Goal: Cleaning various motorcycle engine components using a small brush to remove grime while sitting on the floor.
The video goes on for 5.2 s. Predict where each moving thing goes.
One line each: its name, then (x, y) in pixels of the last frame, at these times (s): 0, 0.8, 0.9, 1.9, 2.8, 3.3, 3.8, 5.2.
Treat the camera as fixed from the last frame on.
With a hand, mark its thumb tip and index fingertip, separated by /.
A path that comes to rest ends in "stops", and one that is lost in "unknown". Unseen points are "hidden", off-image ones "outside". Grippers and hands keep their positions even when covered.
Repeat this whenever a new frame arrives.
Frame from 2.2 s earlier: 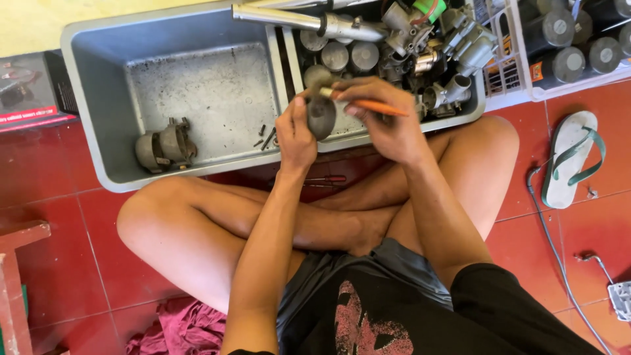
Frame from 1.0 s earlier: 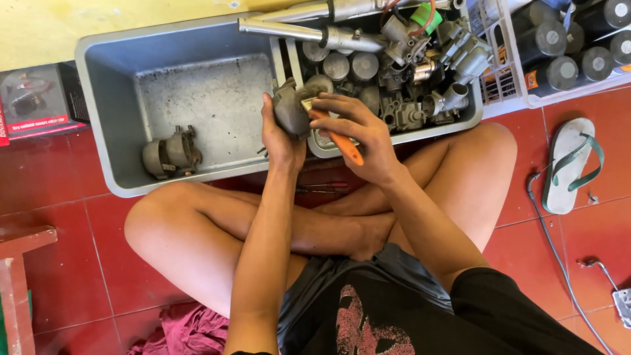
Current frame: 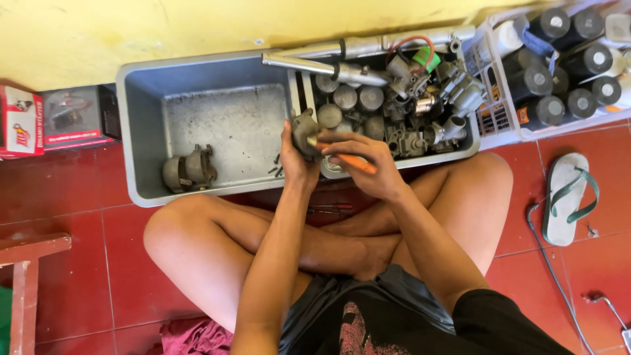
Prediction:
orange-handled paintbrush: (338, 153) (346, 146) (346, 157) (360, 183) (366, 162) (376, 153) (380, 156) (368, 160)
grey metal engine part with spring: (307, 135) (312, 132) (317, 137) (325, 146) (307, 137) (320, 137) (313, 143) (319, 148)
left hand: (282, 118)/(306, 118) (286, 115)/(309, 121) (290, 116)/(314, 118) (302, 123)/(300, 123) (282, 106)/(287, 118) (291, 119)/(302, 113) (280, 123)/(307, 109) (299, 136)/(315, 120)
right hand: (327, 159)/(324, 152) (336, 154)/(334, 146) (339, 158)/(334, 151) (346, 185)/(355, 185) (352, 170)/(353, 172) (366, 155)/(364, 144) (370, 158)/(369, 149) (356, 168)/(354, 156)

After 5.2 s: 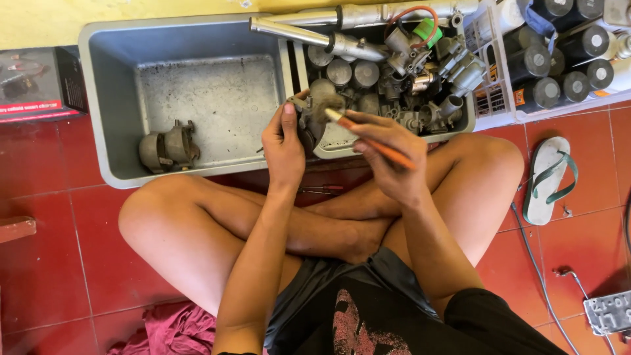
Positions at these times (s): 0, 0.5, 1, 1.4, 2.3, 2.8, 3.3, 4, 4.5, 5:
orange-handled paintbrush: (364, 135) (364, 130) (360, 139) (359, 139) (356, 139) (341, 143) (345, 148) (366, 123) (359, 130) (358, 135)
grey metal engine part with spring: (309, 122) (310, 132) (310, 131) (313, 126) (309, 132) (321, 144) (317, 131) (311, 125) stops
left hand: (287, 108)/(304, 91) (290, 113)/(308, 91) (295, 110)/(306, 88) (304, 112)/(296, 86) (285, 118)/(305, 95) (299, 121)/(315, 115) (297, 111)/(311, 95) (299, 116)/(300, 93) (294, 115)/(295, 90) (282, 113)/(287, 91)
right hand: (350, 143)/(350, 130) (351, 134)/(350, 123) (350, 142)/(348, 131) (349, 147)/(350, 137) (348, 144)/(347, 133) (330, 149)/(330, 141) (334, 152)/(332, 142) (367, 124)/(370, 120) (355, 131)/(358, 126) (357, 134)/(355, 129)

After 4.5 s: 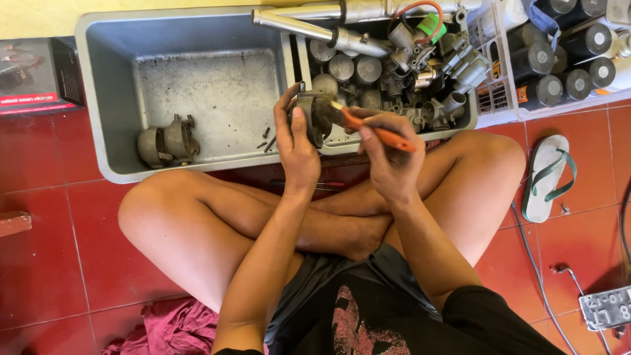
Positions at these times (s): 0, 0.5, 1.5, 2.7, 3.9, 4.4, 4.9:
orange-handled paintbrush: (365, 125) (363, 130) (355, 140) (345, 141) (344, 148) (335, 144) (383, 135)
grey metal engine part with spring: (314, 117) (312, 119) (315, 127) (318, 127) (324, 134) (314, 129) (305, 134)
left hand: (299, 108)/(300, 83) (287, 106)/(292, 83) (291, 105)/(304, 92) (307, 105)/(305, 97) (313, 120)/(325, 103) (297, 124)/(309, 104) (276, 102)/(302, 103)
right hand: (360, 126)/(364, 121) (363, 128)/(361, 124) (329, 146)/(332, 122) (316, 152)/(327, 113) (313, 168)/(340, 136) (312, 146)/(332, 151) (432, 112)/(376, 123)

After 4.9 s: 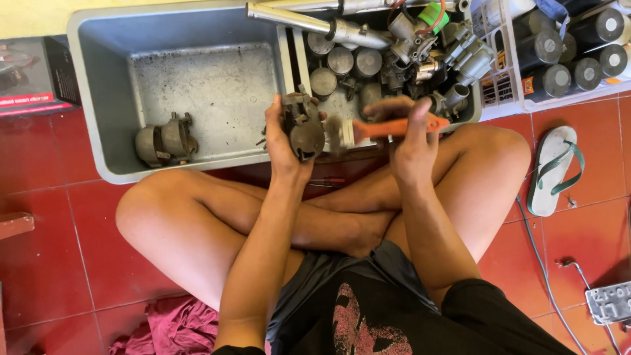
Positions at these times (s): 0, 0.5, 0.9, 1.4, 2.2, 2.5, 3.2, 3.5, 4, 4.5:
orange-handled paintbrush: (383, 128) (361, 164) (360, 136) (355, 141) (378, 117) (371, 124) (380, 130) (383, 118) (389, 108) (354, 140)
grey metal engine part with spring: (304, 128) (307, 134) (297, 129) (305, 130) (319, 129) (318, 129) (322, 133) (319, 132) (306, 121) (311, 132)
left hand: (272, 95)/(300, 96) (279, 101)/(300, 102) (265, 98)/(287, 98) (277, 97)/(297, 106) (310, 95)/(304, 95) (306, 101)/(301, 98) (311, 106)/(318, 96) (304, 107)/(315, 99) (276, 98)/(304, 86) (287, 102)/(307, 90)
right hand: (433, 104)/(376, 115) (352, 157)/(356, 174) (359, 131)/(351, 138) (343, 145)/(345, 141) (376, 109)/(369, 116) (371, 114)/(367, 129) (384, 115)/(371, 132) (385, 110)/(370, 116) (388, 116)/(384, 102) (347, 148)/(345, 147)

